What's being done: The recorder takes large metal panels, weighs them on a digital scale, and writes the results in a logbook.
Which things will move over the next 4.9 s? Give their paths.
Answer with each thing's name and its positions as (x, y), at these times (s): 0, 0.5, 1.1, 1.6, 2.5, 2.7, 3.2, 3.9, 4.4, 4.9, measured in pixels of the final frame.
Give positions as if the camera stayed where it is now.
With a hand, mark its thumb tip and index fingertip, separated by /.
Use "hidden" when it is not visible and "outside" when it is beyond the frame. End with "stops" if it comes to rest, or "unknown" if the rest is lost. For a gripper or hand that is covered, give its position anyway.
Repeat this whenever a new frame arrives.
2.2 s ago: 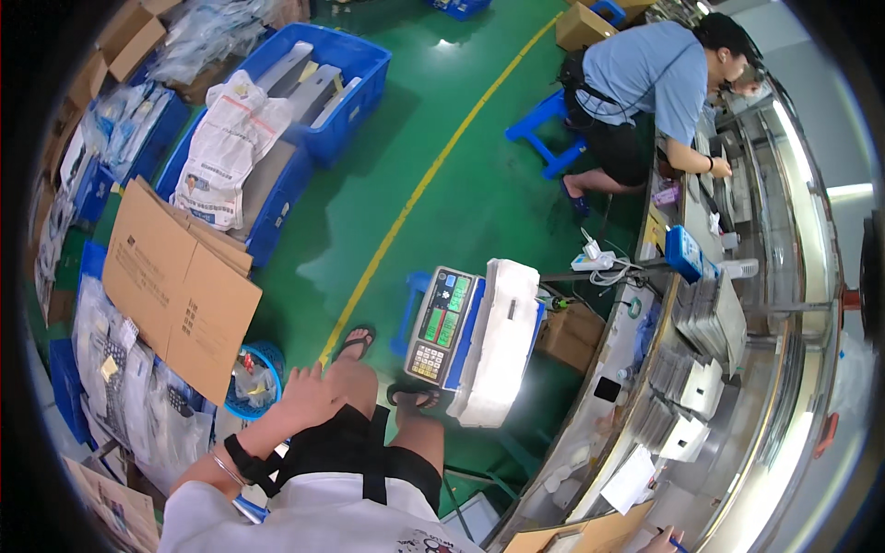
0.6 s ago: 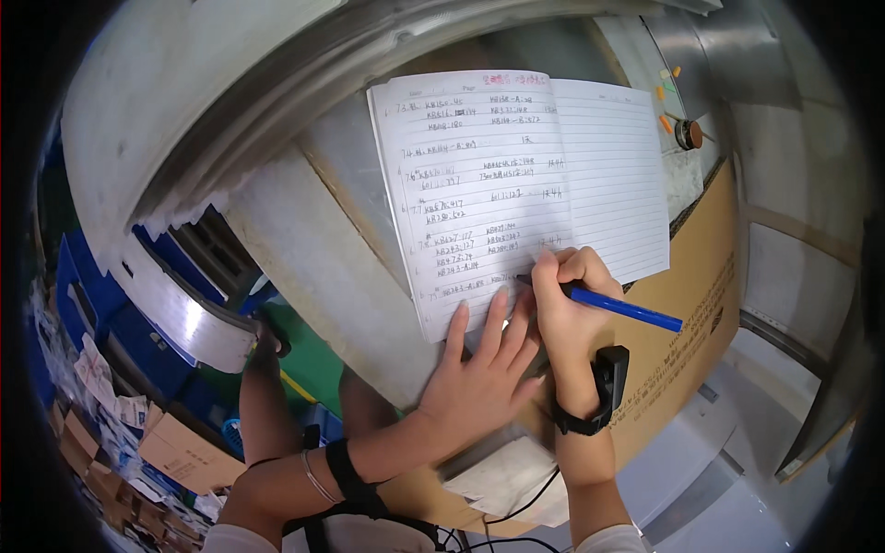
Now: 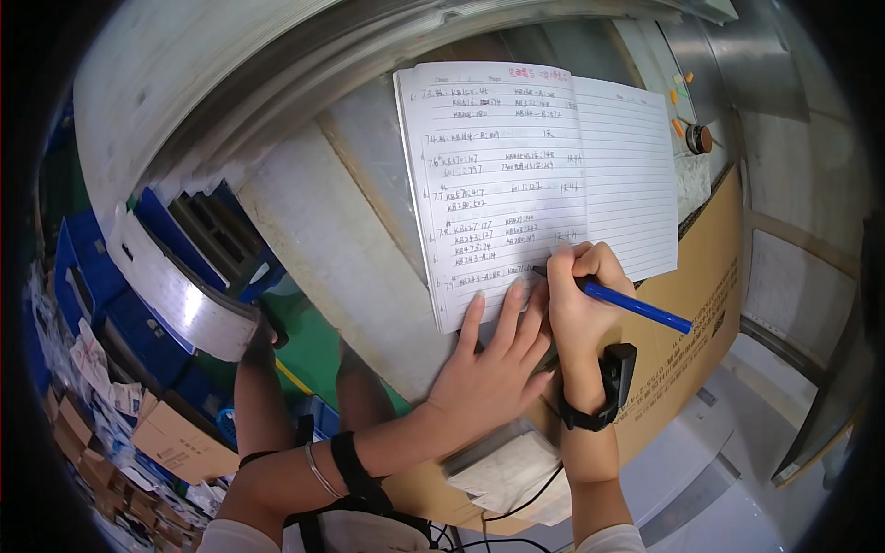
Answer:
blue pen: (619, 300) (622, 301) (656, 236) (585, 229) (602, 256) stops
stack of long silvery panels: (180, 297) (180, 297) (180, 297) (180, 297) (194, 271) (195, 272) (219, 412) (631, 407) (623, 394) (626, 395)
right hand: (561, 246)/(576, 278) (568, 245)/(578, 277) (597, 226)/(606, 252) (569, 267)/(608, 259) (268, 319)/(283, 311) (258, 327)/(271, 314) (312, 511)/(343, 495) (626, 462)/(641, 453) (656, 454)/(651, 444) (641, 466)/(647, 447)

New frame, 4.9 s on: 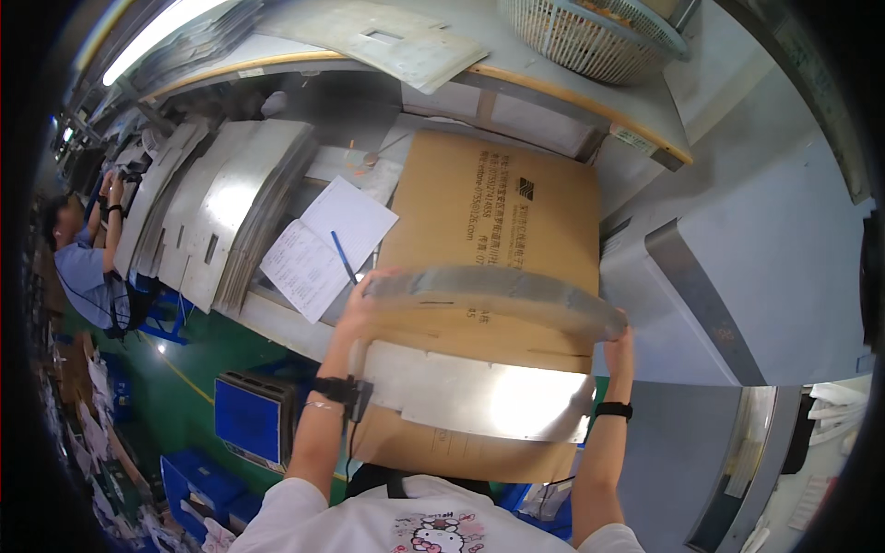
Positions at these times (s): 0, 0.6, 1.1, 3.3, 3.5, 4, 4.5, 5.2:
stack of long silvery panels: (495, 293) (499, 282) (502, 365) (468, 395) stops
left hand: (387, 291)/(388, 276) (397, 292)/(391, 273) (376, 347)/(375, 321) (305, 443)/(313, 437) (278, 434)/(285, 430) (247, 411)/(256, 408) (237, 403)/(245, 401) (228, 398)/(237, 394)
right hand: (617, 326)/(612, 310) (586, 324)/(595, 312) (623, 385)/(632, 370) unknown

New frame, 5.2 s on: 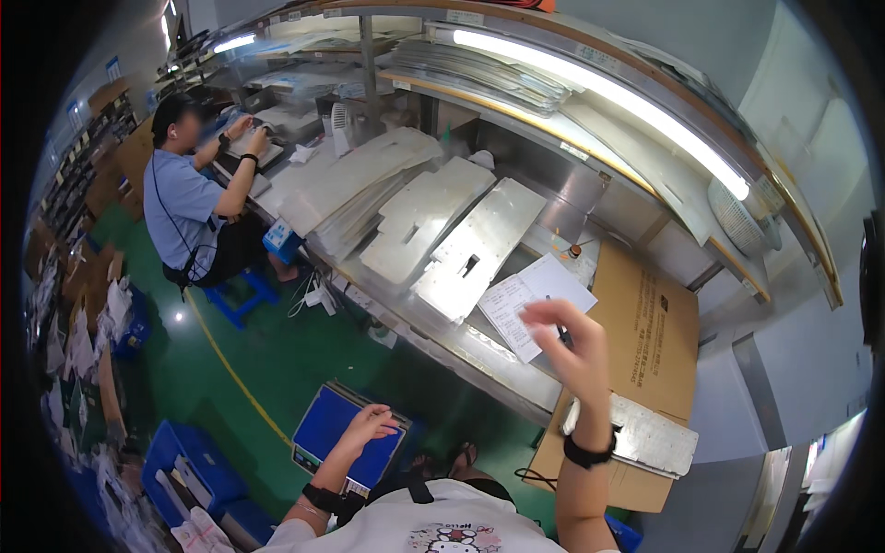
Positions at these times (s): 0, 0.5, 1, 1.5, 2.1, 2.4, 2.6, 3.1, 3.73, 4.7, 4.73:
translucent circuit sheet: (481, 249) (481, 249) (481, 249) (481, 230) (470, 247) (456, 266) (461, 261) (484, 264) (494, 274) (488, 265) (486, 264)
left hand: (389, 412)/(390, 410) (411, 338)/(412, 334) (429, 311)/(407, 293) (404, 294)/(399, 289) (425, 306)/(419, 292) (393, 320)/(387, 306) (372, 323)/(368, 306) (385, 297)/(388, 275) (392, 291)/(402, 271) (356, 298)/(367, 274) (351, 300)/(362, 275)
right hand: (540, 342)/(542, 318) (447, 319)/(466, 277) (501, 298)/(518, 277) (540, 276)/(550, 267) (482, 283)/(471, 288) (528, 236)/(518, 232) (544, 235)/(540, 225) (598, 238)/(592, 221) (615, 242)/(607, 221) (633, 244)/(620, 219) (632, 245)/(619, 220)

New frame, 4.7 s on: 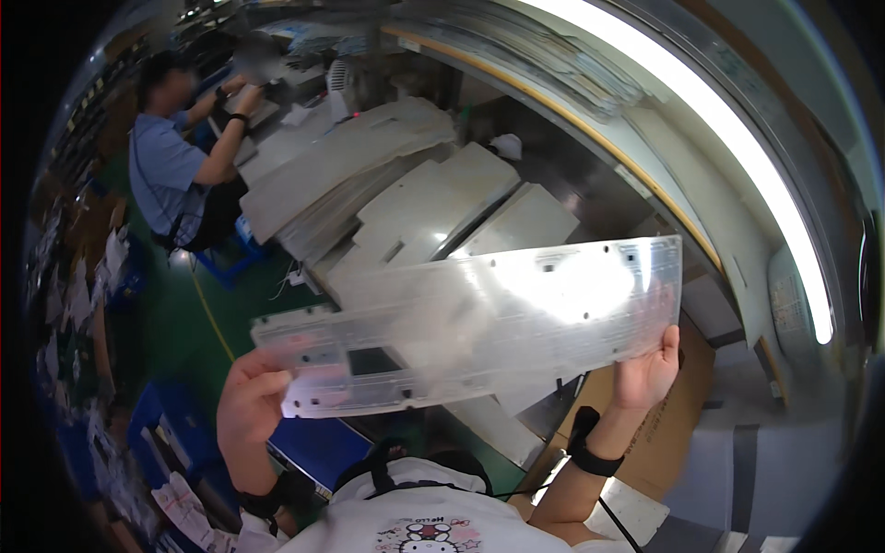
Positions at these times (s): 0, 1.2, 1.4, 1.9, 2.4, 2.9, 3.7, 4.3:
translucent circuit sheet: (478, 328) (459, 323) (449, 325) (431, 458) (438, 469) (446, 464) (439, 465) (472, 406)
left hand: (287, 382)/(305, 340) (225, 358)/(229, 330) (221, 364)/(224, 335) unknown
right hand: (672, 329)/(667, 291) (662, 367)/(624, 309) (644, 367)/(617, 313) (639, 438)/(629, 443) (651, 418)/(644, 426) (649, 417)/(646, 425) (642, 422)/(642, 426) (662, 382)/(658, 379)

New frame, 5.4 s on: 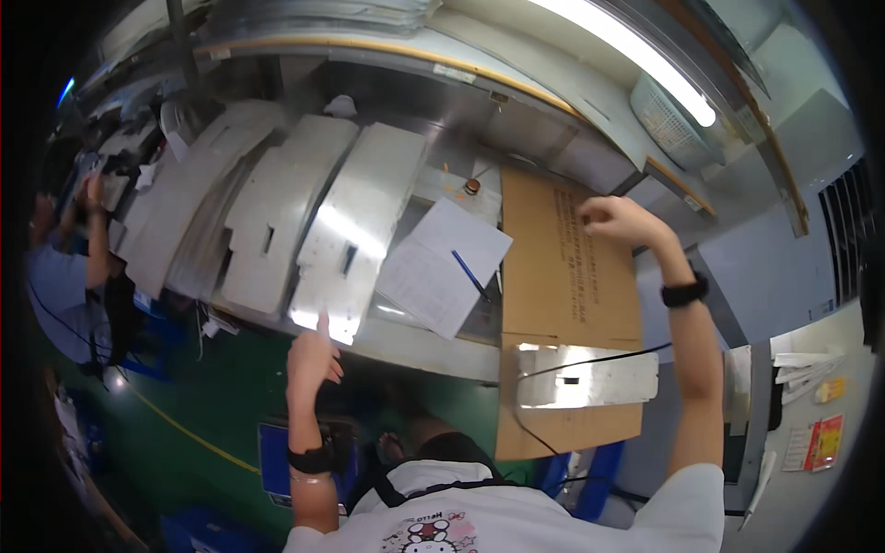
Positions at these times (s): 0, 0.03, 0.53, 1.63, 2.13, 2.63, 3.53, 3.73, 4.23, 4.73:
blue pen: (470, 274) (470, 274) (470, 274) (489, 314) (497, 311) stops
translucent circuit sheet: (354, 232) (357, 233) (349, 290) stops
left hand: (324, 317)/(338, 359) (322, 314)/(336, 359) (453, 380)/(433, 369) (476, 359)/(460, 347) stops
right hand: (589, 227)/(583, 210) (611, 243)/(604, 225) (628, 361)/(624, 347) (454, 323)/(458, 318) (455, 319)/(467, 323) (456, 319)/(467, 325) (459, 317)/(470, 322) stops

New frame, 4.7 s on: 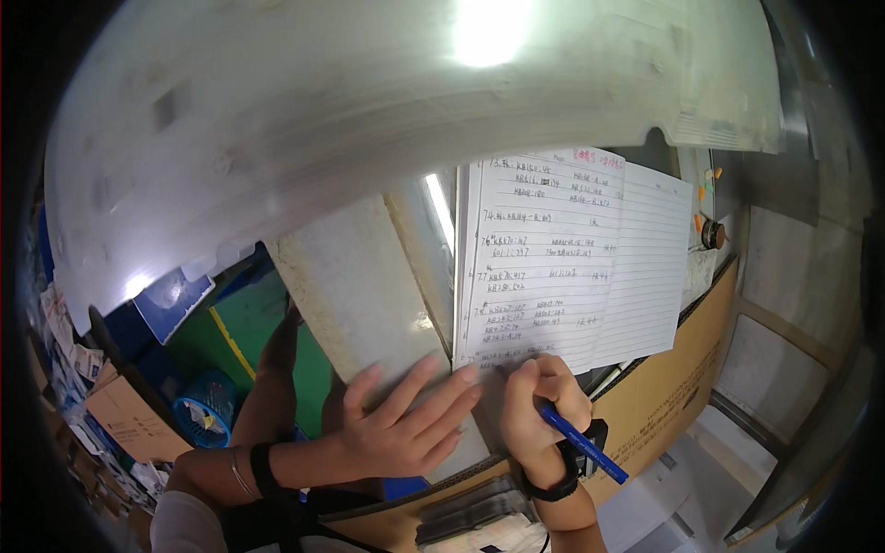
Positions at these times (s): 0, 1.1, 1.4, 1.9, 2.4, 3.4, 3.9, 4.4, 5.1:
blue pen: (570, 433) (594, 419) (589, 419) (581, 428) (587, 421) (637, 347) (590, 353) (599, 387) hidden
translucent circuit sheet: (415, 90) (415, 90) (415, 90) (415, 90) (415, 90) (415, 90) (415, 90) (415, 90) (621, 92)
left hand: (455, 432)/(462, 390) (460, 442)/(471, 410) (482, 444)/(493, 409) (481, 429)/(490, 400) (480, 431)/(489, 399) (456, 436)/(471, 408) (120, 69)/(217, 63) (259, 34)/(290, 15) (217, 85)/(287, 108)
right hand: (522, 361)/(522, 391) (540, 357)/(551, 384) (540, 358)/(549, 383) (526, 358)/(527, 391) (531, 360)/(530, 385) (583, 354)/(587, 377) (576, 375)/(586, 381) (532, 258)/(573, 232) (530, 126)/(574, 150)

